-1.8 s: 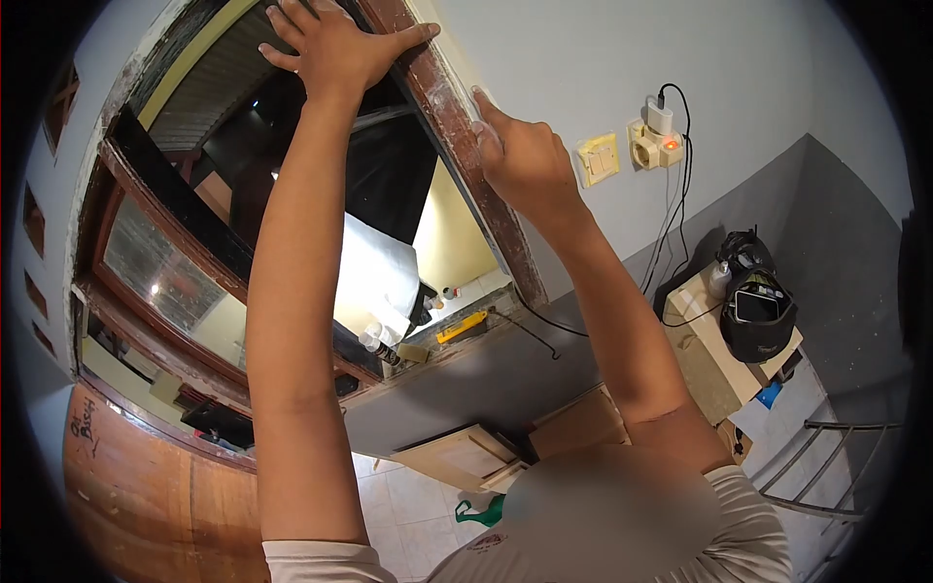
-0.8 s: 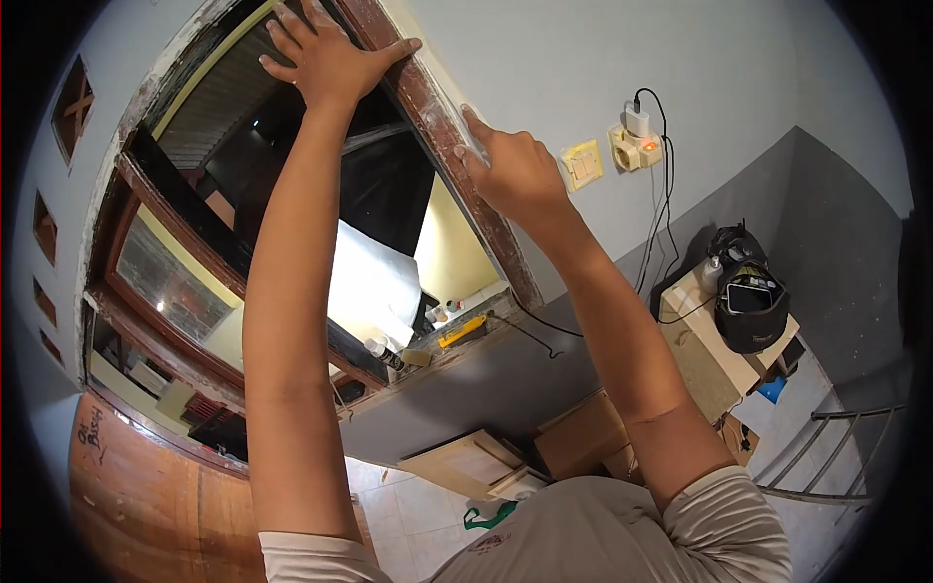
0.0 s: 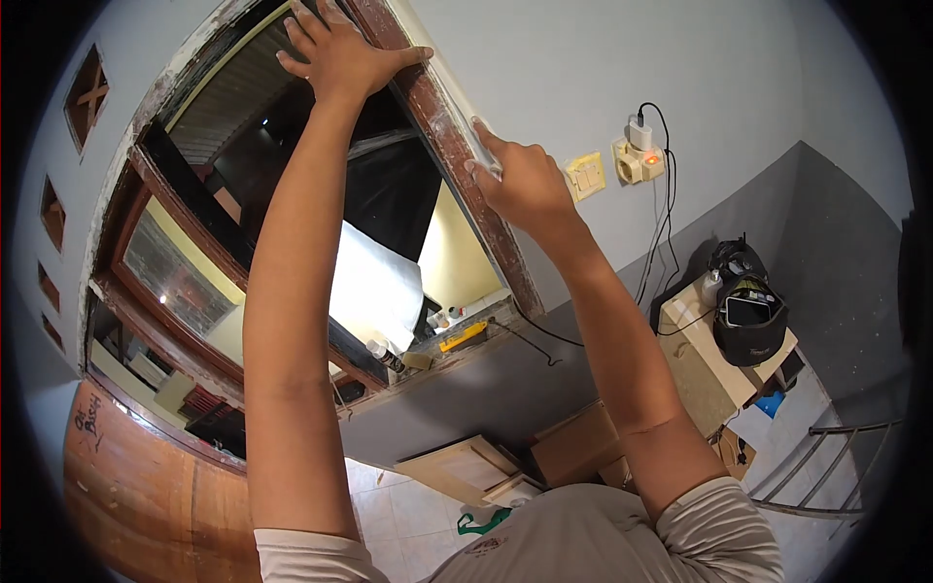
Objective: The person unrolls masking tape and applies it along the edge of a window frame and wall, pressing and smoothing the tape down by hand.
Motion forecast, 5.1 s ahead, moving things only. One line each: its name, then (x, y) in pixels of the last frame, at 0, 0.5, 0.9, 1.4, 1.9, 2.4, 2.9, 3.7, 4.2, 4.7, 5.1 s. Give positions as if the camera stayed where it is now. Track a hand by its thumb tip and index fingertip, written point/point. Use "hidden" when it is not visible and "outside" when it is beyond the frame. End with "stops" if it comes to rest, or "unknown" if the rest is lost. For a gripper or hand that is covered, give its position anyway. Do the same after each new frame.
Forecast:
left hand: (424, 55)/outside (426, 44)/outside (419, 37)/outside (419, 36)/outside (425, 40)/outside (433, 46)/outside (435, 50)/outside (438, 51)/(418, 1) (458, 88)/(424, 3) (462, 103)/(426, 0) (447, 62)/outside

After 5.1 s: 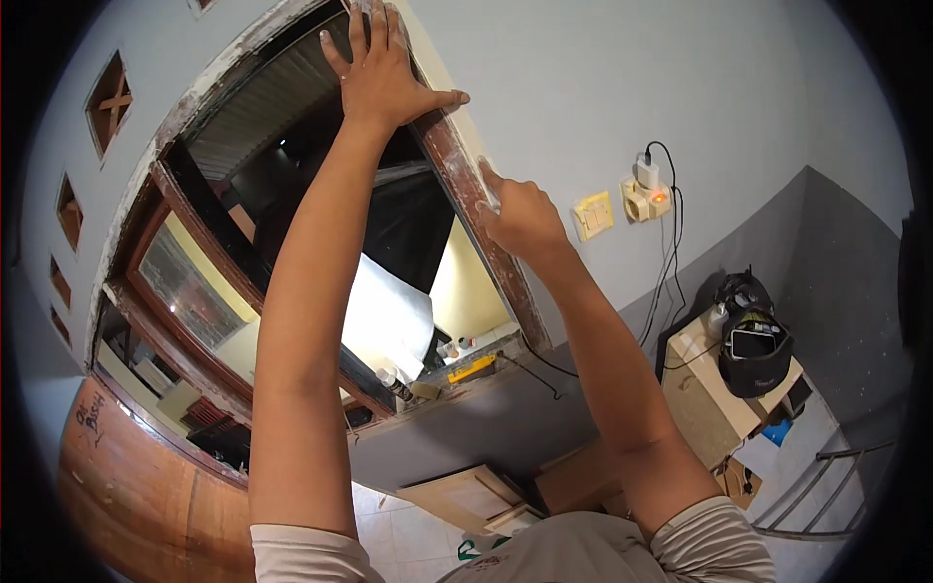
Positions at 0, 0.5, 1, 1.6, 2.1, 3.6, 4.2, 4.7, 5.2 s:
roll of cream masking tape: (493, 201) (494, 201) (493, 203) (492, 200) (490, 199) hidden hidden (503, 218) (500, 215)
left hand: (462, 104)/(395, 6) (408, 13)/outside outside outside outside (486, 164)/(471, 105) (475, 157)/(457, 97) unknown
right hand: (485, 209)/(486, 167) (484, 208)/(487, 167) (484, 209)/(487, 167) (485, 206)/(487, 165) (488, 210)/(487, 165) (500, 215)/(495, 189) (504, 221)/(499, 194) stops

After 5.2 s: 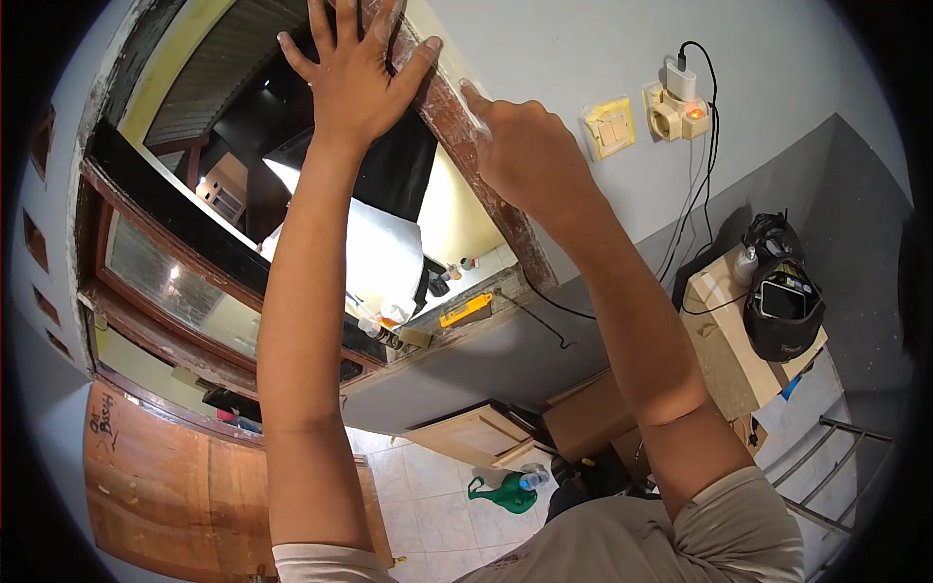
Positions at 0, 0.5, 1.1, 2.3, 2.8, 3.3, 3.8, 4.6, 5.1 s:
roll of cream masking tape: (481, 128) hidden hidden (500, 152) (502, 153) (510, 175) (540, 201) (516, 196) (515, 193)
left hand: (436, 46)/outside (446, 57)/outside (460, 55)/outside (460, 94)/outside (466, 98)/outside unknown
right hand: (484, 138)/(473, 92) (484, 131)/(478, 105) (484, 140)/(471, 89) (488, 160)/(484, 123) (490, 166)/(482, 128) (498, 189)/(489, 135) (526, 200)/(526, 145) (513, 198)/(511, 166) (513, 198)/(510, 164)

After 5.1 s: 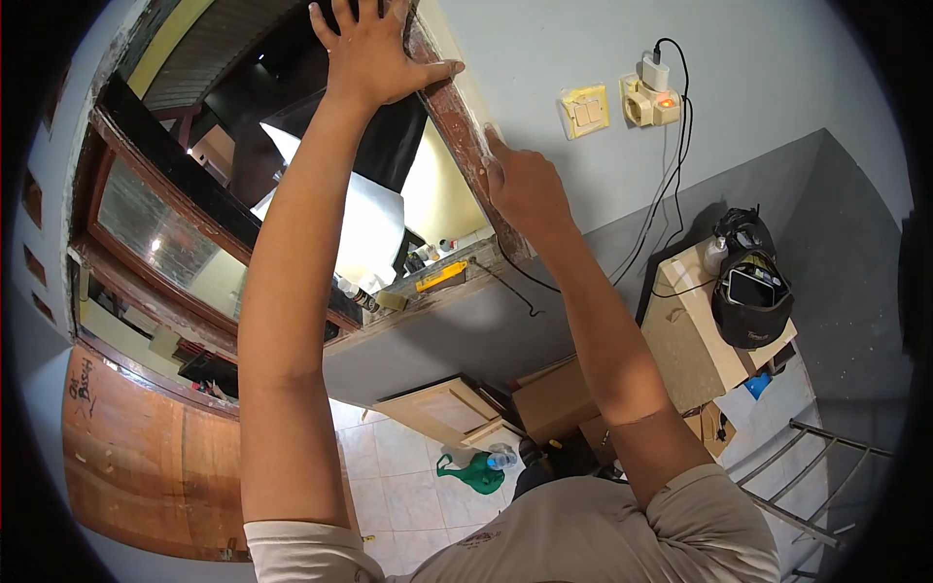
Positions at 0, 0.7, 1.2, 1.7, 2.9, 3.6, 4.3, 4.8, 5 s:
roll of cream masking tape: (493, 160) (491, 162) (492, 162) (493, 162) (492, 162) (493, 170) (498, 172) (519, 202) (519, 207)
right hand: (491, 163)/(491, 135) (488, 169)/(492, 132) (489, 170)/(491, 134) (492, 171)/(491, 131) (491, 174)/(492, 139) (496, 179)/(491, 149) (494, 174)/(493, 135) (494, 113)/(520, 111) (483, 124)/(511, 109)

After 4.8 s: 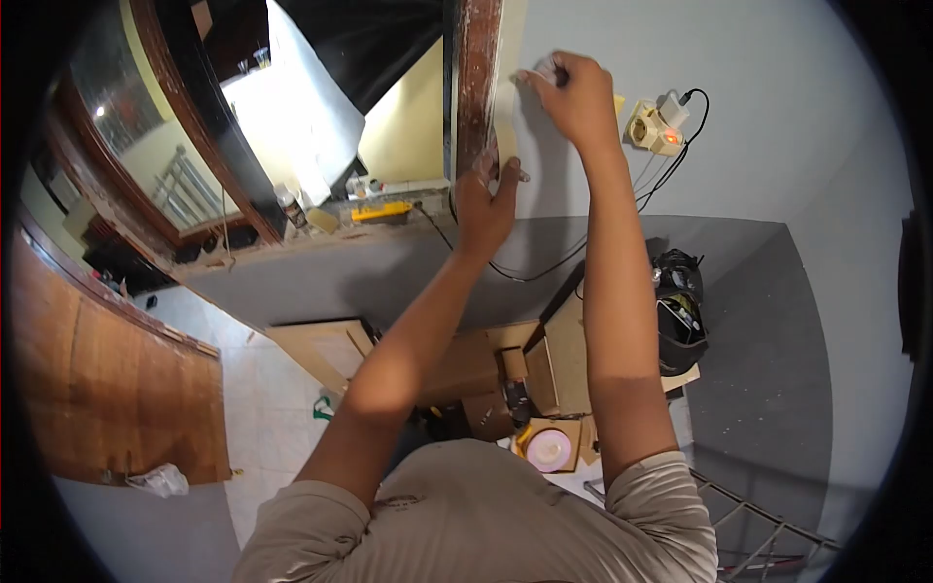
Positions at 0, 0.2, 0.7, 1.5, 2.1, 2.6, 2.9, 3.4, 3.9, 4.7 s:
left hand: (515, 162)/(511, 156) (515, 161)/(514, 161) (514, 129)/(500, 130) (503, 128)/(509, 136) (501, 125)/(505, 134) stops
right hand: (526, 74)/(548, 83) (505, 79)/(538, 78) (503, 80)/(536, 78) (502, 78)/(533, 75) (501, 78)/(535, 77) (503, 78)/(537, 80) (504, 80)/(539, 82) (502, 78)/(535, 79) (502, 89)/(541, 83) (500, 98)/(540, 80)

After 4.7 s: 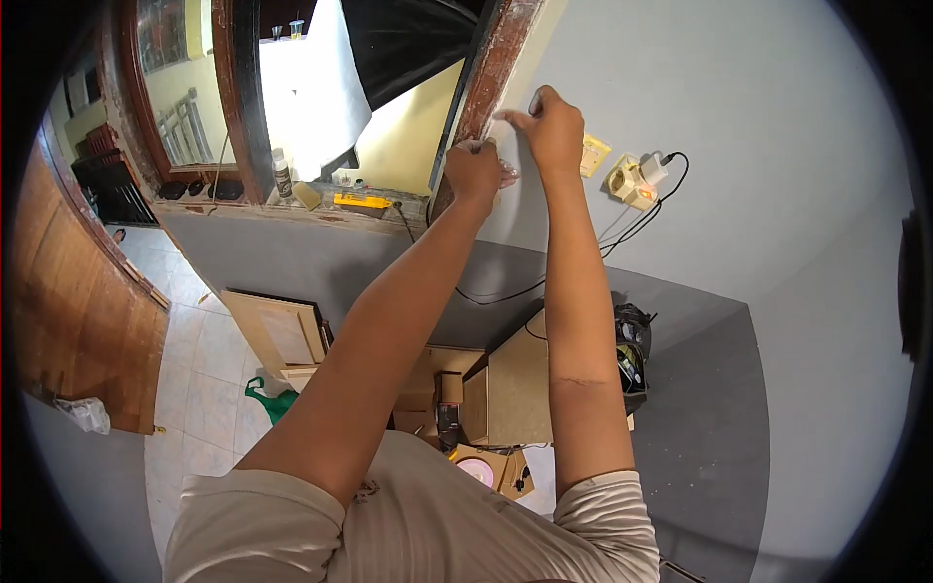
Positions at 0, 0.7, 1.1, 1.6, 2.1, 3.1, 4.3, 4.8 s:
roll of cream masking tape: (503, 173) (490, 186) (487, 203) (485, 203) (486, 204) (487, 202) (486, 206) (478, 199)
left hand: (492, 142)/(497, 153) (491, 169)/(476, 160) (485, 176)/(480, 183) (484, 167)/(481, 182) (479, 164)/(477, 179) (480, 165)/(476, 177) (478, 165)/(477, 176) (473, 212)/(471, 197)
right hand: (500, 122)/(539, 114) (498, 132)/(532, 115) (495, 132)/(533, 115) (496, 131)/(535, 117) (495, 131)/(534, 117) (506, 108)/(550, 114) (507, 162)/(506, 130) (509, 194)/(489, 172)

